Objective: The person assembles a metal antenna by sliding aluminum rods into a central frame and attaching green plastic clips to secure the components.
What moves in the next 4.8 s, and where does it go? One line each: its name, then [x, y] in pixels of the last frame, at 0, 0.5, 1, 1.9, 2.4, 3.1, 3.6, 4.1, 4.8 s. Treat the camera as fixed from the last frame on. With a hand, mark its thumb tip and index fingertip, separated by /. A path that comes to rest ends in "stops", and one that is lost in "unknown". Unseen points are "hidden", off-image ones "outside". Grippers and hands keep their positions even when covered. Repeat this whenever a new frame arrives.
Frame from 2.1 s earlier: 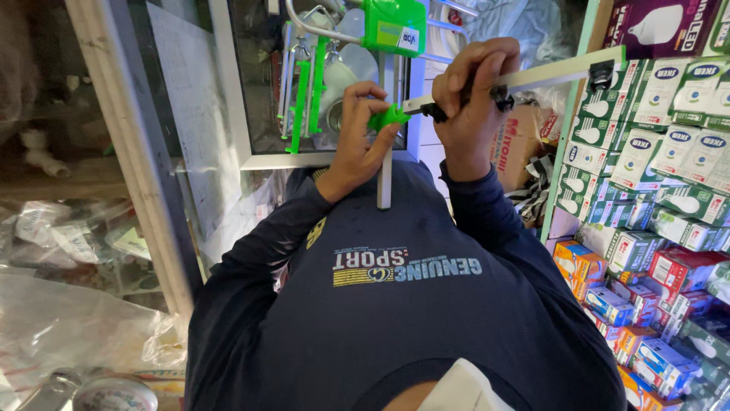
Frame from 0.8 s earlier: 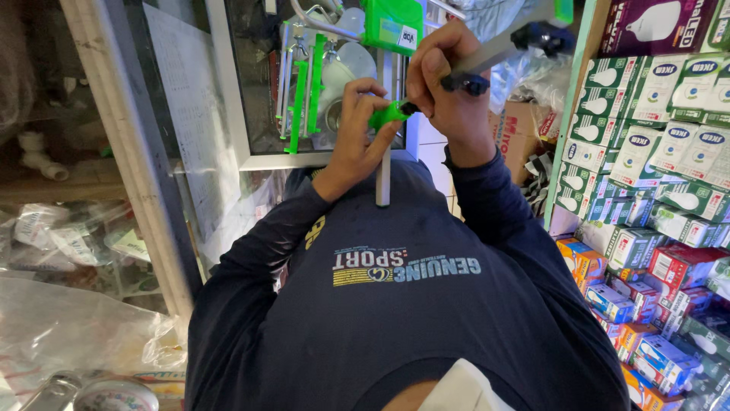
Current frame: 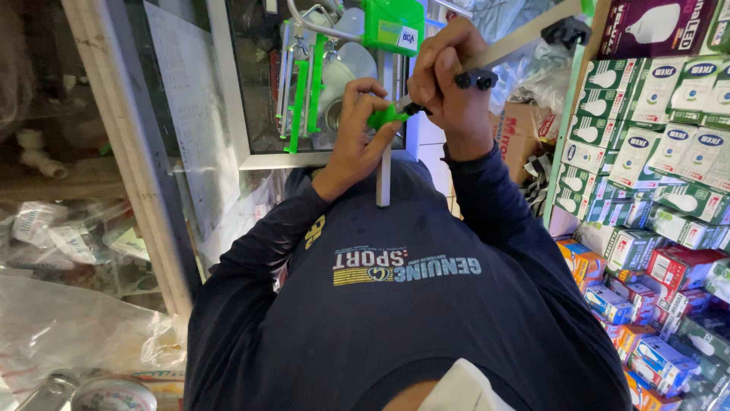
square aluminum rod with black clips: [484, 59] [490, 77] [480, 63] [461, 61] [472, 61] [460, 55] [459, 59] [458, 63] [465, 59]
left hand: [398, 123]/[387, 110] [395, 121]/[383, 106] [402, 127]/[398, 102] [404, 125]/[398, 99] [397, 125]/[378, 79] [381, 103]/[401, 97] [382, 107]/[401, 103] stops
right hand: [455, 58]/[435, 61] [468, 61]/[447, 66] [446, 56]/[435, 59] [393, 117]/[409, 87] [395, 107]/[413, 103] [390, 113]/[421, 73] [385, 114]/[406, 90] [394, 118]/[408, 82] [431, 91]/[424, 85]

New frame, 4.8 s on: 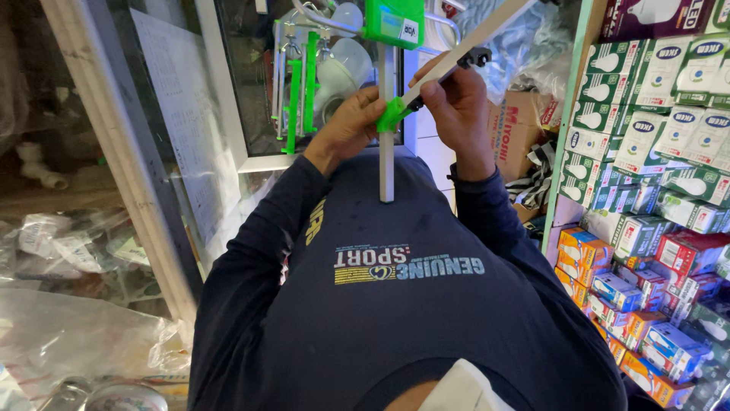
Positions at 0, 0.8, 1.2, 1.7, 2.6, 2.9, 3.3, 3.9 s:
antenna frame with green box and metal loop: [394, 23] [392, 25] [393, 24] [388, 24] [388, 22] [385, 21] [380, 20] [379, 28]
square aluminum rod with black clips: [461, 50] [464, 52] [463, 51] [438, 45] [438, 51] [429, 50] [410, 47] [380, 61]
left hand: [380, 102]/[398, 99] [383, 109]/[405, 105] [383, 109]/[404, 105] [373, 111]/[407, 101] [375, 113]/[407, 105] [375, 114]/[409, 86] [378, 118]/[401, 103] [392, 129]/[372, 119]
right hand: [427, 85]/[420, 79] [426, 85]/[424, 77] [421, 86]/[420, 80] [400, 87]/[405, 77] [411, 99]/[409, 82] [400, 124]/[395, 88] [392, 118]/[385, 105] [394, 115]/[374, 101]

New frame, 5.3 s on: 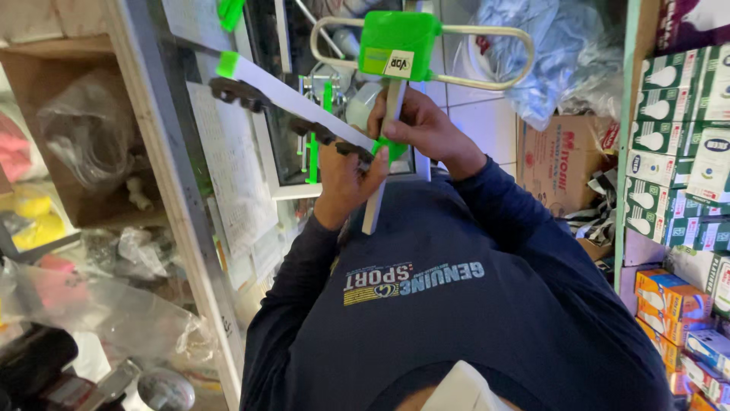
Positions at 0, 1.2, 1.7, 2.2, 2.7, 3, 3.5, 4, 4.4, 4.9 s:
antenna frame with green box and metal loop: [398, 48] outside outside outside outside outside outside outside outside outside
square aluminum rod with black clips: [299, 105] outside outside outside outside outside outside outside outside outside
left hand: [387, 151]/[373, 143] outside outside outside outside/[359, 2] outside/[364, 3] outside/[359, 8] [322, 22]/[368, 22] [321, 20]/[365, 31] [314, 26]/[362, 36]
right hand: [387, 130]/[378, 118] outside [417, 68]/[449, 6] [415, 81]/[444, 22] [406, 80]/[434, 22] [405, 86]/[433, 29] [402, 91]/[429, 35] [394, 92]/[417, 38] [389, 103]/[421, 52] [384, 113]/[417, 57]

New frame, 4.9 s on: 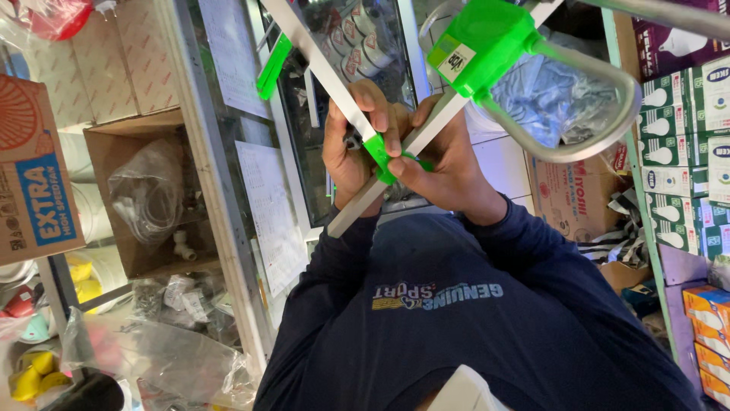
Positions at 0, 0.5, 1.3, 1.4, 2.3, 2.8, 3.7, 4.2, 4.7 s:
antenna frame with green box and metal loop: [484, 48] [494, 60] [500, 66] [499, 65] [447, 66] [419, 72] [421, 83] [455, 60] [457, 69]
square aluminum rod with black clips: [314, 55] [324, 61] [335, 64] [334, 64] [402, 44] [414, 56] [398, 69] [345, 84] [332, 86]
left hand: [330, 107]/[368, 110] [337, 110]/[376, 122] [341, 108]/[380, 123] [341, 108]/[381, 123] [385, 110]/[423, 91] [402, 111]/[437, 97] [386, 114]/[423, 112] [346, 129]/[387, 112] [350, 118]/[372, 121]
right hand: [392, 167]/[416, 121] [395, 173]/[421, 129] [398, 175]/[424, 130] [398, 174]/[424, 130] [453, 156]/[424, 134] [467, 148]/[435, 150] [445, 166]/[417, 153] [423, 158]/[423, 120] [396, 168]/[412, 130]

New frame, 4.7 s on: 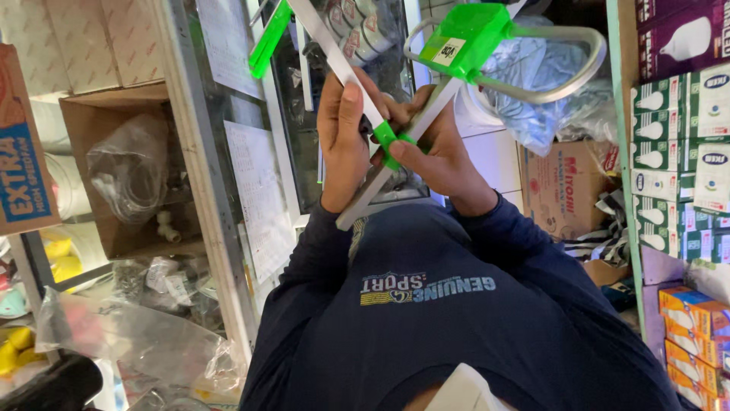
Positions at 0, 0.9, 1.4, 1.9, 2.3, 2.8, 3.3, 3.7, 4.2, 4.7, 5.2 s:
antenna frame with green box and metal loop: [465, 41] [464, 51] [463, 51] [457, 50] [463, 51] [469, 45] [439, 67] [412, 85] [389, 91] [346, 101] [338, 73]
square aluminum rod with black clips: [331, 50] [333, 57] [333, 55] [336, 48] [337, 46] [363, 45] [381, 81] [364, 109] [404, 111] [324, 114] [361, 98]
left hand: [349, 88]/[372, 94] [338, 86]/[366, 90] [335, 84]/[366, 89] [344, 93]/[370, 96] [344, 89]/[373, 92] [358, 135]/[372, 113] [395, 179]/[409, 183] [405, 188]/[407, 192] [386, 189]/[390, 183] [332, 182]/[337, 187] [337, 176]/[341, 170]
right hand: [395, 147]/[413, 106] [388, 155]/[409, 116] [388, 152]/[408, 112] [390, 146]/[405, 109] [390, 148]/[408, 112] [418, 144]/[425, 105] [415, 148]/[412, 118] [408, 164]/[395, 138] [407, 141]/[389, 117] [381, 154]/[359, 137] [374, 140]/[366, 124]

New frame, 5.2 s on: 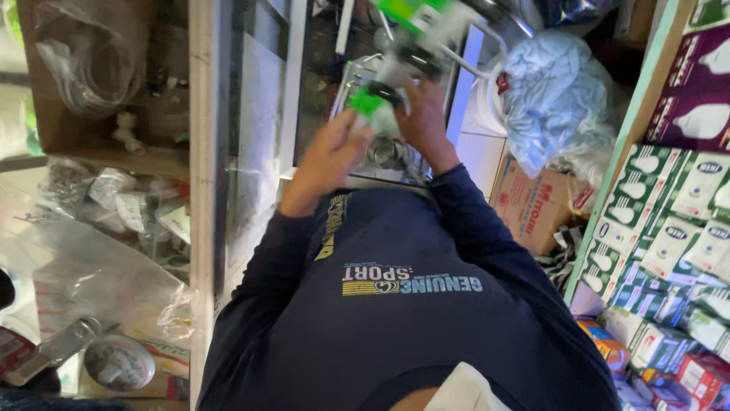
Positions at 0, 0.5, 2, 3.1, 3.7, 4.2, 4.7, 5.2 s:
antenna frame with green box and metal loop: [416, 14] [431, 17] [419, 52] [430, 59] [454, 71] [454, 71] [432, 56] [446, 37]
square aluminum rod with black clips: [424, 53] [479, 76] [455, 88] [439, 97] [454, 97] [454, 97] [435, 89] [425, 70]
second square aluminum rod with black clips: [344, 23] [344, 23] [337, 11] [300, 69] [580, 174] [496, 103] [464, 105] [482, 91]
left hand: [370, 127]/[373, 122] [395, 133]/[388, 126] [343, 24]/[324, 16] [316, 123]/[321, 120] [499, 209]/[508, 204] [408, 146]/[404, 134] [426, 127]/[407, 113] [420, 115]/[403, 115]
right hand: [399, 104]/[399, 83] [401, 121]/[417, 73] [401, 130]/[419, 98] [405, 150]/[425, 117] [546, 205]/[519, 158] [471, 146]/[464, 136] [438, 142]/[432, 135] [466, 131]/[464, 123]

